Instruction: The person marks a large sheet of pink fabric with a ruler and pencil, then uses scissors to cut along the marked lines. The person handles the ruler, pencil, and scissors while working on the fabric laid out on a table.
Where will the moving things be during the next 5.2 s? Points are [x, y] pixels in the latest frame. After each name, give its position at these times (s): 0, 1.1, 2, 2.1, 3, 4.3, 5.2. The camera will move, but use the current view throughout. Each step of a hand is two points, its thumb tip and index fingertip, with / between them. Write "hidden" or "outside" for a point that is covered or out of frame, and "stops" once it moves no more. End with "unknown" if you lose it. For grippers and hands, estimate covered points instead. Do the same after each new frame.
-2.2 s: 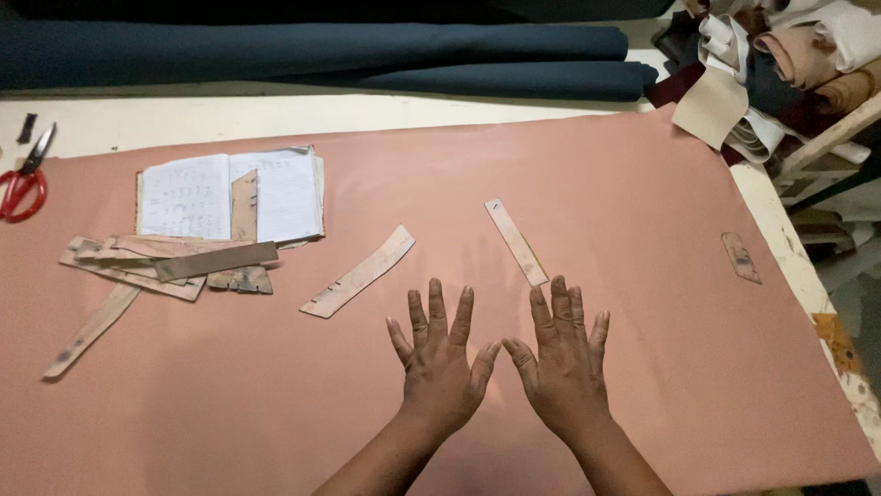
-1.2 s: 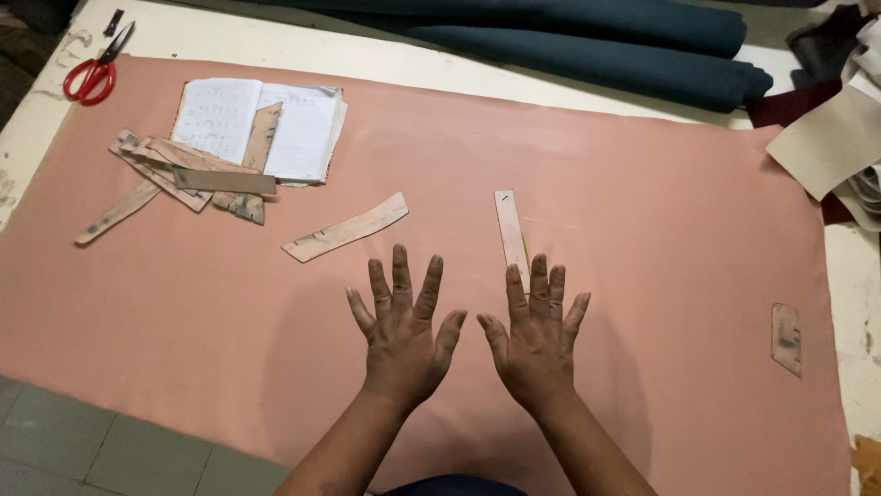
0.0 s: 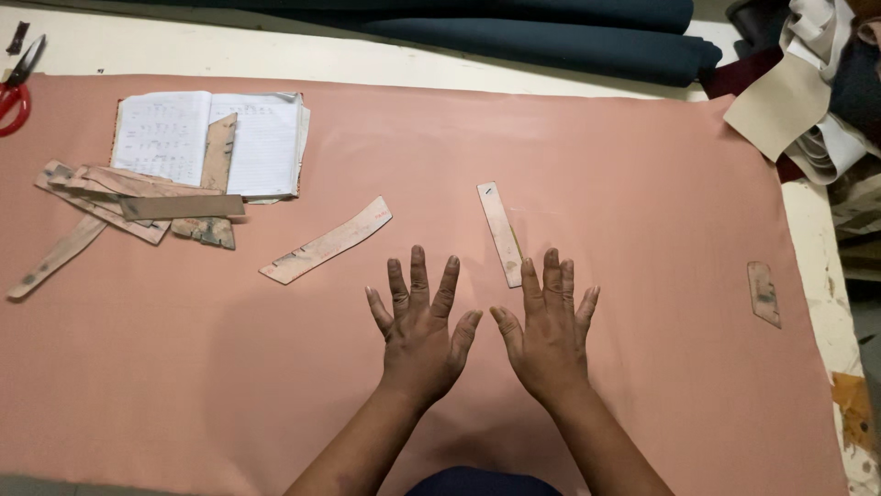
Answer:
straight cardboard ruler strip: [501, 234] [498, 240] [484, 266] [484, 267] [493, 269] stops
thin yellow pencil: hidden hidden [528, 250] [527, 250] [534, 252] [517, 311] [531, 326]
left hand: [476, 319]/[452, 262] [508, 278]/[513, 242] [488, 312]/[496, 276] [484, 325]/[490, 277] [488, 325]/[487, 272] [486, 319]/[483, 265] [488, 312]/[485, 266]
right hand: [497, 312]/[531, 261] [513, 283]/[518, 255] [538, 269]/[538, 257] [537, 271]/[539, 257] [536, 276]/[542, 257] [510, 312]/[503, 288] [518, 334]/[510, 329]

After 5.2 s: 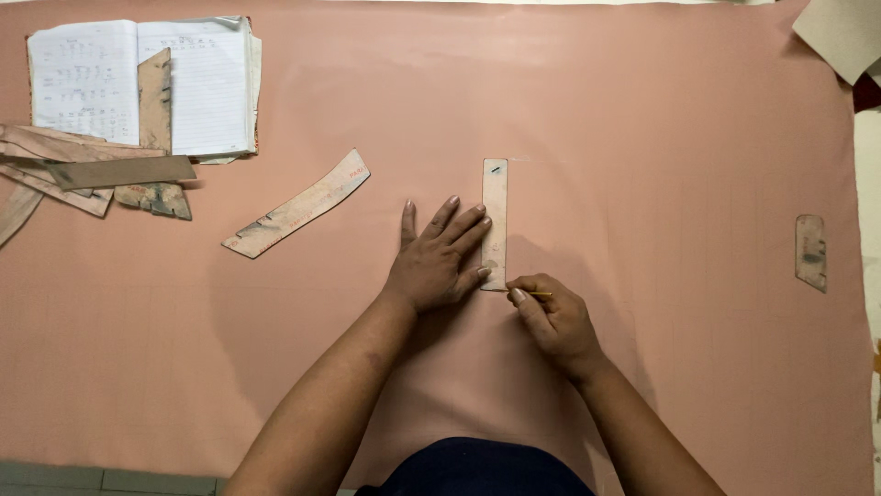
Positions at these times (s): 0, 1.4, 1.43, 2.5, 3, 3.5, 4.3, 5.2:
straight cardboard ruler strip: [494, 225] [502, 224] [502, 223] [505, 228] [504, 225] [501, 228] [472, 227] [474, 226]
thin yellow pencil: [534, 292] [503, 252] [501, 256] [497, 159] [504, 154] hidden hidden hidden
left hand: [489, 270]/[485, 218] [530, 299]/[532, 274] [531, 301]/[532, 278] [515, 300]/[506, 275] [511, 295]/[504, 278] [488, 277]/[486, 226] [464, 271]/[463, 220] [464, 273]/[466, 222]
right hand: [521, 296]/[512, 288] [500, 257]/[501, 252] [497, 260]/[500, 257] [495, 155]/[497, 159] [502, 152]/[506, 157] [520, 244]/[518, 218] [485, 253]/[488, 219] [491, 253]/[491, 224]

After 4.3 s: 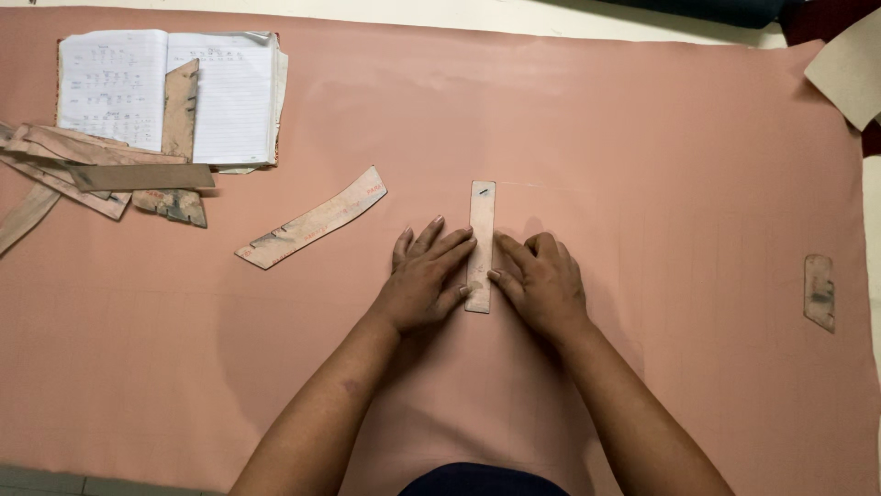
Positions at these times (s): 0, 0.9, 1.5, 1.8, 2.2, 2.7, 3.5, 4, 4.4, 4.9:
straight cardboard ruler strip: [480, 247] [483, 246] [484, 247] [486, 246] [488, 246] [492, 243] [491, 240] [491, 241] [493, 245] [465, 236]
thin yellow pencil: hidden hidden [501, 299] [501, 313] [520, 285] [476, 287] [484, 171] hidden hidden hidden
left hand: [470, 290]/[472, 240] [470, 292]/[474, 241] [480, 296]/[481, 248] [481, 296]/[481, 249] [477, 290]/[483, 259] [515, 340]/[515, 319] [515, 288]/[503, 265] [505, 287]/[496, 284] [489, 299]/[494, 275] [429, 270]/[422, 235]
right hand: [493, 274]/[497, 239] [498, 273]/[499, 244] [507, 299]/[499, 296] [496, 316]/[491, 311] [521, 291]/[523, 289] [471, 286]/[478, 288] [480, 166]/[488, 173] [513, 155]/[514, 153] [493, 196]/[510, 178] [464, 301]/[470, 287]

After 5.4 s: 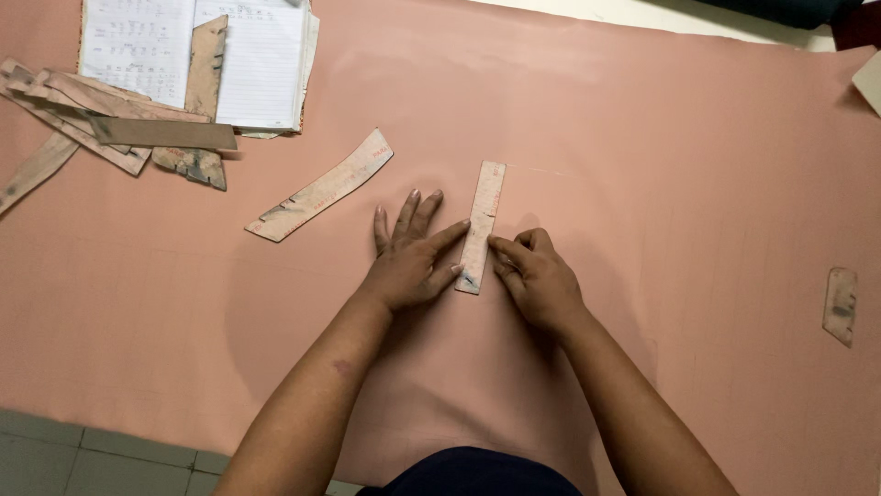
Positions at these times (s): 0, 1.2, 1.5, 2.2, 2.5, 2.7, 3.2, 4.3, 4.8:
thin yellow pencil: hidden hidden hidden hidden [516, 291] [506, 299] [492, 300] [468, 275] [484, 164]
left hand: [460, 273]/[465, 223] [464, 281]/[466, 224] [463, 281]/[465, 224] [465, 283]/[465, 225] [467, 283]/[466, 226] [468, 283]/[466, 225] [469, 283]/[469, 226] [510, 319]/[515, 296] [502, 270]/[495, 257]
right hand: [497, 264]/[493, 241] [485, 281]/[492, 239] [483, 281]/[490, 240] [532, 255]/[517, 254] [503, 294]/[501, 291] [491, 302]/[489, 296] [489, 307]/[490, 301] [464, 272]/[467, 271] [479, 158]/[486, 165]

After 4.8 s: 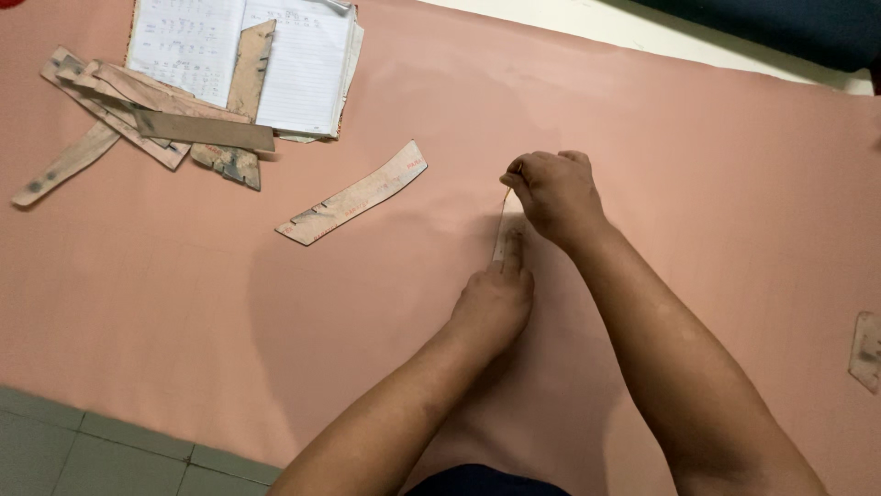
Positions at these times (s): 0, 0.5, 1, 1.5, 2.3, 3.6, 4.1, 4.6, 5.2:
straight cardboard ruler strip: [508, 238] [510, 236] [507, 244] [483, 238] stops
thin yellow pencil: [511, 180] [525, 171] [539, 260] [520, 270] [519, 273] [505, 289] [479, 309] [523, 253] [458, 287]
left hand: [520, 286]/[513, 273] [516, 292]/[512, 286] [481, 279]/[486, 232] [459, 275]/[469, 228] [459, 280]/[467, 228] [463, 280]/[471, 229] [466, 279]/[473, 229] [481, 273]/[483, 255] [512, 316]/[516, 290]
right hand: [506, 174]/[512, 181] [524, 165]/[528, 168] [523, 266]/[521, 261] [504, 278]/[494, 263] [502, 280]/[489, 264] [509, 288]/[501, 284] [479, 314]/[476, 306] [513, 255]/[514, 249] [449, 282]/[458, 284]

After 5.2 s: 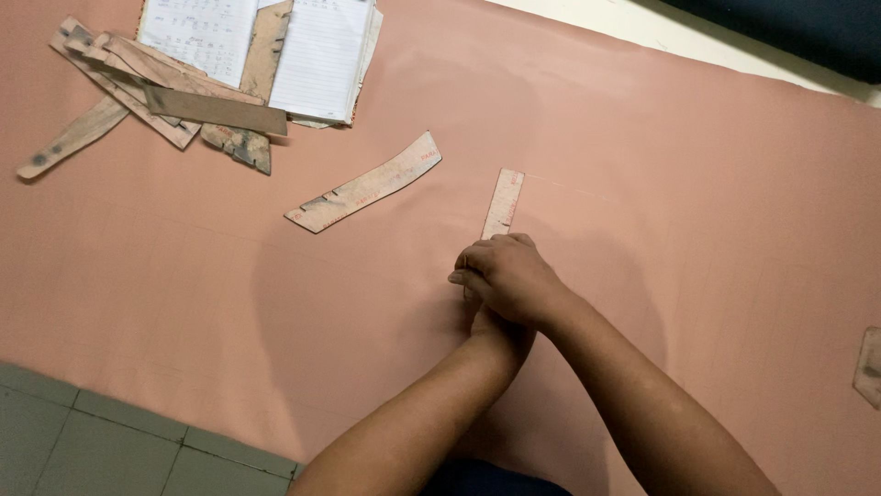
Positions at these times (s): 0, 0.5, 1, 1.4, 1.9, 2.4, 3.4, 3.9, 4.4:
straight cardboard ruler strip: [496, 230] [492, 228] [494, 225] [494, 228] [494, 227] [494, 233] [494, 233] [494, 233] [457, 212]
thin yellow pencil: [464, 282] [499, 169] [509, 159] [585, 173] [624, 296] [617, 285] [549, 288] [559, 298] [558, 300]
left hand: [514, 314]/[520, 288] [513, 266]/[502, 245] [508, 271]/[500, 253] [500, 270]/[496, 263] [480, 265]/[485, 236] [429, 347]/[426, 300] [432, 372]/[431, 322] [464, 338]/[476, 303] [454, 297]/[469, 259]
right hand: [455, 277]/[463, 279] [492, 159]/[501, 164] [503, 151]/[510, 155] [590, 186]/[578, 182] [617, 307]/[630, 297] [608, 290]/[623, 284] [543, 293]/[552, 280] [558, 301]/[565, 292] [554, 307]/[560, 295]

